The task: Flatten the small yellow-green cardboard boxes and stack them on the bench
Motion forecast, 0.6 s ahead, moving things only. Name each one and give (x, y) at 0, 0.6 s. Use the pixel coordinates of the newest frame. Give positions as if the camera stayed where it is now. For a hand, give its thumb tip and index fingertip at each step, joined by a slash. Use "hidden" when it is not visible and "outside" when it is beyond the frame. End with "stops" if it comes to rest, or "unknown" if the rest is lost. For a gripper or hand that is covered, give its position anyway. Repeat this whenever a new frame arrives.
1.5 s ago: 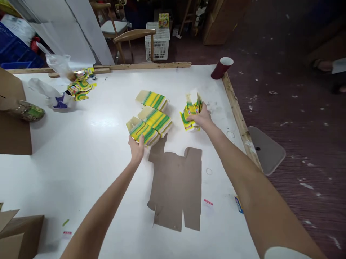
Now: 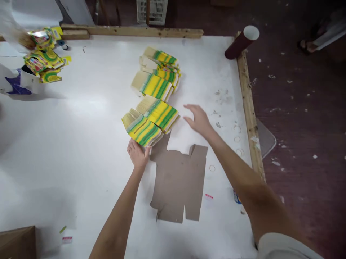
right hand: (182, 118)/(183, 106) (193, 162)/(205, 149)

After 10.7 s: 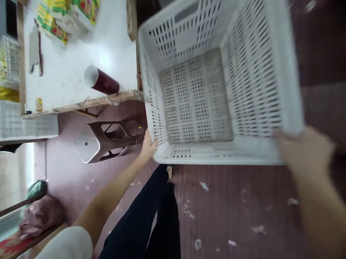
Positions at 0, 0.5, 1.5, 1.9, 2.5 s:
empty white plastic crate: (208, 90) (194, 100) (188, 101) (187, 86) (184, 55)
left hand: (159, 139)/(155, 127) (154, 142)/(149, 135) (252, 88)/(243, 87) unknown
right hand: (280, 132)/(286, 138) (267, 138)/(264, 142) outside outside outside

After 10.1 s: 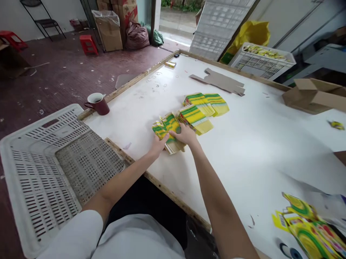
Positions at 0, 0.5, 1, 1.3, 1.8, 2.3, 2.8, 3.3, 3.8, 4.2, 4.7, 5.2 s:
stack of flattened yellow-green boxes: (169, 133) (164, 145) (176, 153) (179, 151) (180, 159) (174, 155) (170, 155) (171, 154) (174, 154) (173, 153) (176, 154) (178, 152)
left hand: (169, 133)/(164, 132) (162, 145)/(159, 139) (183, 155)/(178, 137) (179, 170)/(182, 138) (170, 169)/(185, 144) (173, 171)/(183, 140) (161, 170)/(169, 140) (158, 161)/(157, 134) (155, 136)/(159, 129) (162, 151)/(160, 139) (160, 163)/(170, 139) (173, 168)/(190, 142)

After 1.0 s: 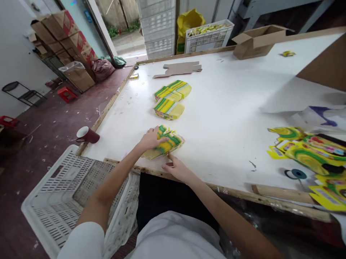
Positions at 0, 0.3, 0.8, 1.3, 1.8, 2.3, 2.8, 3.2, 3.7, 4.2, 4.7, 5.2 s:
left hand: (168, 142)/(160, 130) (172, 155)/(163, 130) (166, 159)/(167, 133) (169, 159)/(163, 130) (158, 164)/(154, 136) (150, 156)/(141, 136) (137, 138)/(142, 131) (149, 146)/(146, 139) (155, 158)/(154, 135) (168, 157)/(171, 129) stops
right hand: (159, 163)/(164, 151) (166, 162)/(165, 156) (179, 150)/(176, 143) (163, 157)/(163, 135) (168, 155)/(162, 135) (173, 156)/(167, 131) (171, 159)/(169, 129) (169, 155)/(170, 128) (168, 154)/(168, 130) (169, 155)/(169, 128) stops

